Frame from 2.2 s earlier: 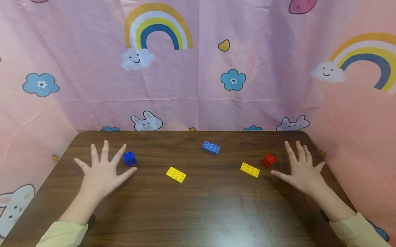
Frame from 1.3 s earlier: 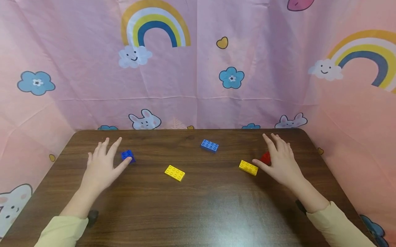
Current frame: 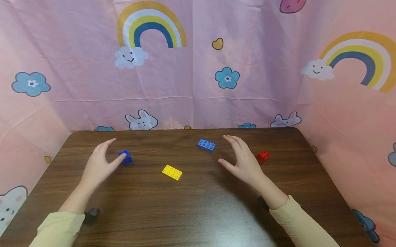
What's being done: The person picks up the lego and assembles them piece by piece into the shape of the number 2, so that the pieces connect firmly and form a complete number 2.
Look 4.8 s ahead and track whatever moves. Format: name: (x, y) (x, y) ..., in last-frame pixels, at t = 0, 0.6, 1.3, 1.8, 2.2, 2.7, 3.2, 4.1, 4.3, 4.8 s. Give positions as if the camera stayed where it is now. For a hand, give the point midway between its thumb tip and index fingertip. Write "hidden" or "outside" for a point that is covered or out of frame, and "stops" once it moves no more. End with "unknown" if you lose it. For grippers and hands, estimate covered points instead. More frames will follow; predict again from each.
dark blue square lego brick: (126, 158) (126, 158) (126, 158) (126, 158) (126, 158) (126, 158) (125, 157) (129, 158) (132, 156) (143, 155)
flat yellow lego plate: (172, 172) (172, 172) (172, 172) (172, 172) (172, 172) (172, 172) (171, 171) (179, 172) (181, 172) (185, 170)
left hand: (115, 146) (115, 148) (115, 150) (119, 154) (121, 154) (121, 155) (120, 157) (124, 156) (126, 155) (137, 153)
right hand: (215, 148) (197, 152) (182, 157) (172, 165) (169, 169) (167, 171) (167, 173) (176, 173) (178, 173) (182, 172)

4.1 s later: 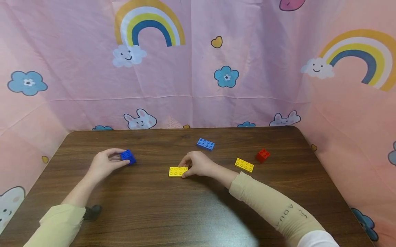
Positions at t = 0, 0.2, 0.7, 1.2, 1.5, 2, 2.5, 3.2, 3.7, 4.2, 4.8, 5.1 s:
dark blue square lego brick: (128, 158) (131, 156) (142, 155) (156, 156) (164, 156) (175, 159) (179, 161) (182, 164) stops
flat yellow lego plate: (178, 172) (180, 172) (185, 170) (188, 170) stops
left hand: (122, 156) (125, 154) (136, 153) (149, 154) (158, 154) (169, 157) (173, 159) (177, 163) (178, 165) (179, 167) stops
right hand: (175, 173) (177, 172) (181, 171) (185, 170) stops

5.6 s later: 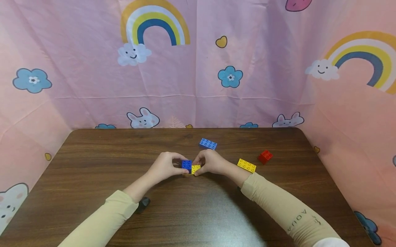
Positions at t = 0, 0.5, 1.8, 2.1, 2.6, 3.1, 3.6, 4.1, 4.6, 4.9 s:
right hand: (188, 170) (187, 171) (192, 155) (195, 148) (199, 143) (201, 141) (200, 143) stops

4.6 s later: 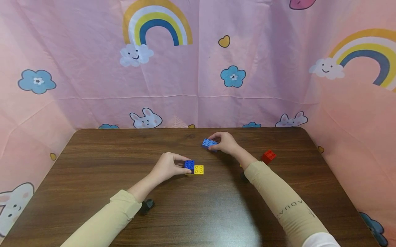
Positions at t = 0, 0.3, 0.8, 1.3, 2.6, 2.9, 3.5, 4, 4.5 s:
light blue rectangular lego brick: (210, 144) (210, 144) (209, 143) (205, 144) (198, 153) (197, 157) (195, 160) (193, 162) (193, 163)
right hand: (202, 143) (202, 144) (201, 142) (197, 143) (189, 153) (188, 156) (187, 160) (185, 162) (185, 163)

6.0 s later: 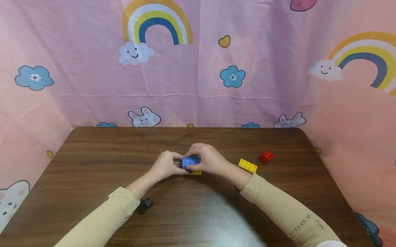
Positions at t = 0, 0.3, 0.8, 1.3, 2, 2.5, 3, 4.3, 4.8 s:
right hand: (179, 163) (179, 163) (179, 163) (180, 163) (183, 163) (188, 162) (189, 162) (191, 161) (198, 156)

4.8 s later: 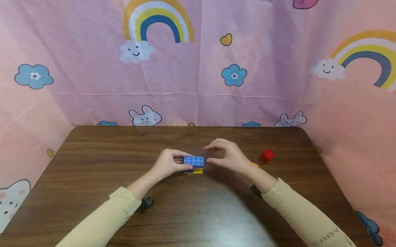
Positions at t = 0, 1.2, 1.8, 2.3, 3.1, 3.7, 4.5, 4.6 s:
right hand: (200, 155) (235, 140) (250, 137) (260, 139) (265, 150) (265, 154) stops

